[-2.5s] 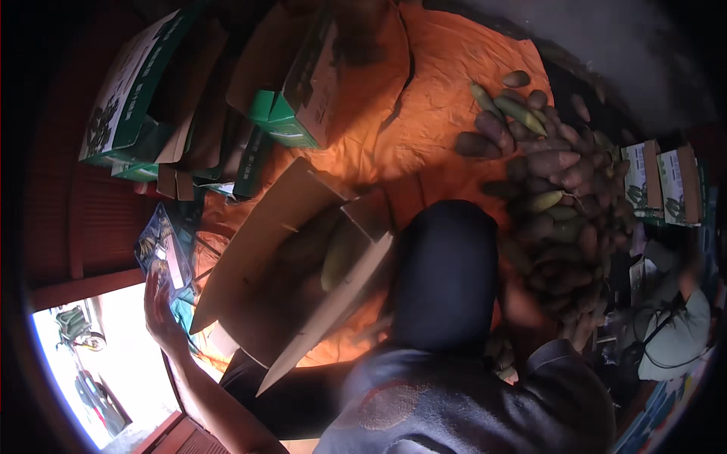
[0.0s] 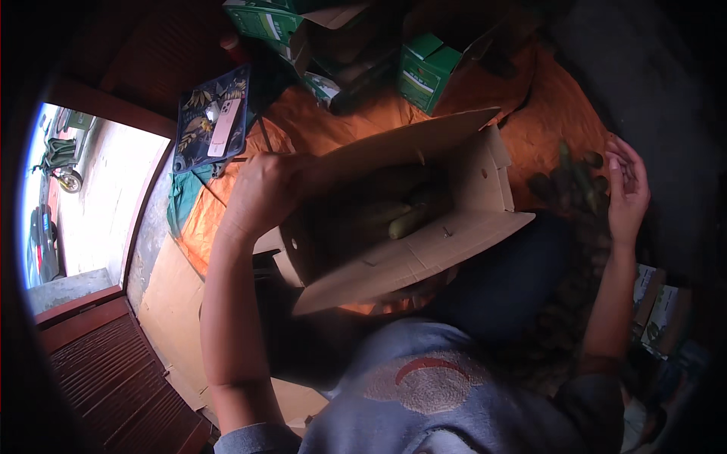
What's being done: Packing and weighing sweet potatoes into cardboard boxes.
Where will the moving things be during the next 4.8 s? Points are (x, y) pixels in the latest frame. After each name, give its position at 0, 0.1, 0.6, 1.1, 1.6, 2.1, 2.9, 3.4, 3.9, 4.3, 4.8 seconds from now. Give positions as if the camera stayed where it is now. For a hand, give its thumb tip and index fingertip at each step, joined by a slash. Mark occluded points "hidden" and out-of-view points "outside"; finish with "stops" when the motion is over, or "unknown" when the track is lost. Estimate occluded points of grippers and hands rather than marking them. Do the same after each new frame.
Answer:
plump brown sweet potato: hidden hidden (544, 280) (564, 285) (591, 229) (494, 177) (446, 190) stops
left hand: (313, 170)/(312, 160) (309, 169)/(310, 153) (213, 145)/(214, 129) (214, 155)/(215, 140) (237, 150)/(242, 130) (296, 171)/(298, 149) (266, 141)/(276, 128) (229, 145)/(235, 127) (190, 158)/(193, 140) (173, 187)/(178, 172) (186, 169)/(191, 154)
right hand: (601, 159)/(604, 138) (611, 204)/(614, 191) (560, 286)/(571, 275) (554, 280)/(568, 274) (591, 236)/(608, 230) (502, 215)/(505, 149) (576, 238)/(579, 227) (509, 307)/(510, 298) (517, 286)/(518, 279) (524, 279)/(523, 272) (537, 275)/(542, 270)

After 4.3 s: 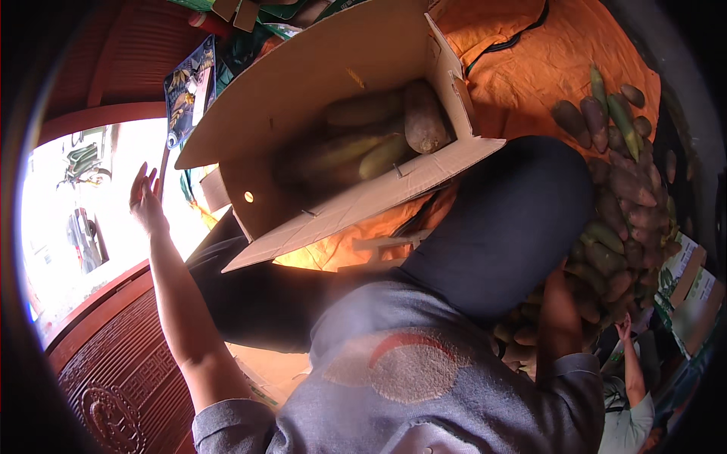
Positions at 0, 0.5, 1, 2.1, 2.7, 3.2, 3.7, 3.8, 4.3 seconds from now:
green sweet potato: hidden hidden (667, 164) (347, 173) stops
left hand: (146, 170)/(148, 157) (143, 156)/(147, 142) (177, 134)/(182, 111) (189, 131)/(195, 113) (166, 121)/(179, 104) (168, 123)/(180, 107) (156, 160)/(166, 146) (154, 163)/(163, 149) (206, 146)/(204, 129)
right hand: (554, 232)/(553, 223) (567, 230)/(575, 224) (660, 162)/(687, 161) (557, 48)/outside (619, 136)/(625, 117) (605, 131)/(607, 110) (616, 141)/(618, 121) (612, 137)/(613, 118) (385, 235)/(342, 182)

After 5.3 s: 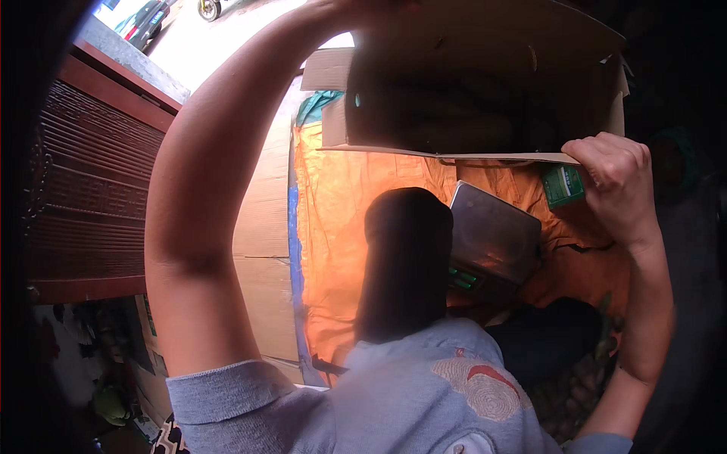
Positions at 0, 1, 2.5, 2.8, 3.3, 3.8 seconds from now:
open cardboard produce box: (477, 85) (252, 300) (227, 258) stops
open green cardboard produce box: (565, 187) (565, 187) (605, 208) (593, 234) (557, 234) (538, 245)
left hand: (421, 9)/(411, 6) (187, 262)/(189, 252) (565, 156)/(573, 129) (579, 204)/(584, 164) (536, 158)/(536, 121) (520, 177)/(519, 169)
right hand: (587, 159)/(588, 163) (375, 243)/(365, 231) (652, 217)/(651, 212) (629, 234)/(629, 236) (495, 247)/(498, 251) (573, 302)/(575, 288)

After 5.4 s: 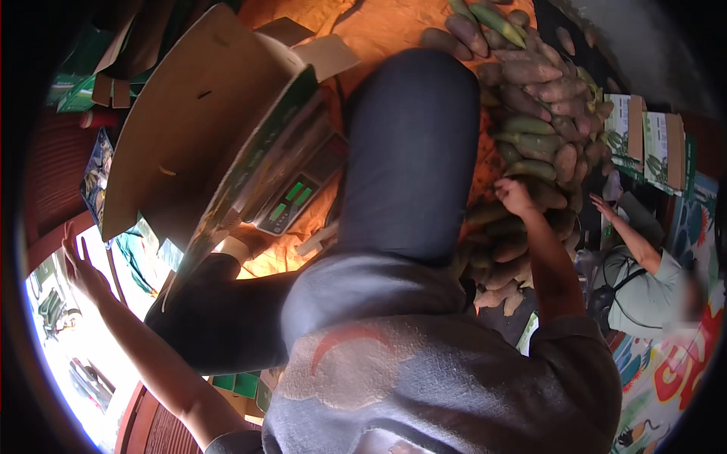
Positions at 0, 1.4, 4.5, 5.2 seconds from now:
left hand: (64, 245)/(67, 230) (106, 190)/(102, 172) (78, 193)/(75, 174) (61, 237)/(66, 225)

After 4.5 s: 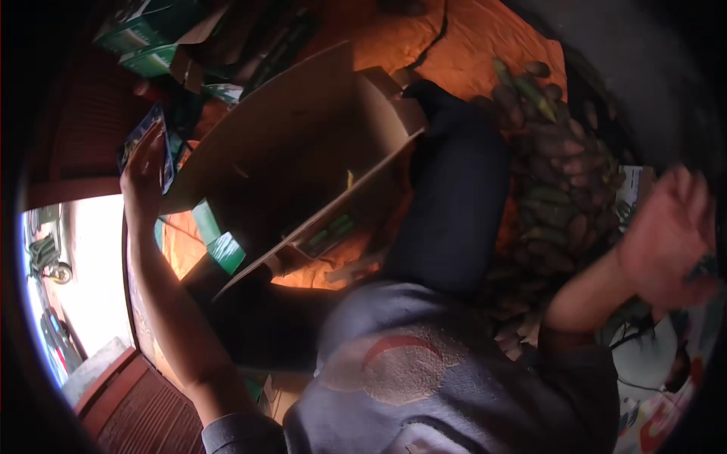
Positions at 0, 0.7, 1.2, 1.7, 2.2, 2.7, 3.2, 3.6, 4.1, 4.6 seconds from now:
brown sweet potato: hidden hidden hidden (584, 159) (281, 174) hidden hidden hidden hidden hidden
left hand: (158, 144)/(159, 124) (111, 177)/(117, 169) (118, 184)/(125, 176) (192, 143)/(195, 128) (206, 152)/(206, 154) (205, 155)/(209, 146) (117, 161)/(130, 142) (120, 180)/(123, 168) (124, 202)/(125, 190) (136, 157)/(138, 140)
right hand: (711, 301)/(718, 252) (496, 298)/(502, 286) (504, 302)/(509, 287) (589, 155)/(609, 154) (301, 180)/(271, 157) (293, 181)/(280, 164) (558, 192)/(558, 181) (506, 297)/(508, 288) (493, 328)/(492, 310) (537, 237)/(542, 226)

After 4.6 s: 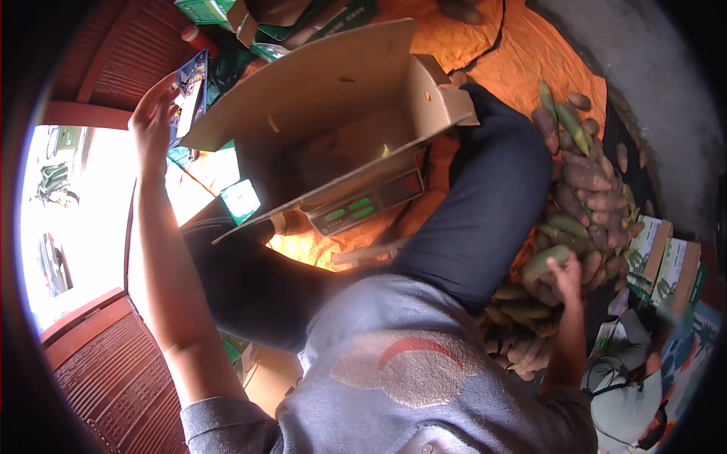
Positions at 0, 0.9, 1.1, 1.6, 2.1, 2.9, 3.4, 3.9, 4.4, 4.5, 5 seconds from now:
open green cardboard produce box: (329, 131) (332, 148) (333, 154) (331, 132) (331, 132) (331, 132) (331, 132) (327, 142) (318, 149) (320, 150) (333, 134)
greenish sweet potato: (545, 264) (302, 134) (315, 139) hidden hidden hidden hidden hidden hidden hidden hidden
long brown sweet potato: hidden hidden hidden hidden hidden (554, 291) (601, 240) (371, 58) (354, 148) hidden hidden
left hand: (166, 91)/(172, 76) (233, 96)/(233, 101) (232, 104)/(236, 104) (213, 82)/(223, 70) (160, 102)/(163, 88) (142, 145)/(143, 134) (176, 87)/(181, 69) (247, 91)/(248, 82) (244, 92)/(243, 95) (244, 92)/(245, 94) (220, 74)/(229, 58)
right hand: (552, 260)/(559, 250) (307, 148)/(307, 125) (319, 156)/(319, 140) (554, 40)/(550, 12) (572, 279)/(576, 272) (551, 295)/(556, 278) (608, 243)/(620, 241) (436, 81)/outside (370, 159)/(350, 149) (359, 159)/(343, 153) (608, 109)/(605, 86)

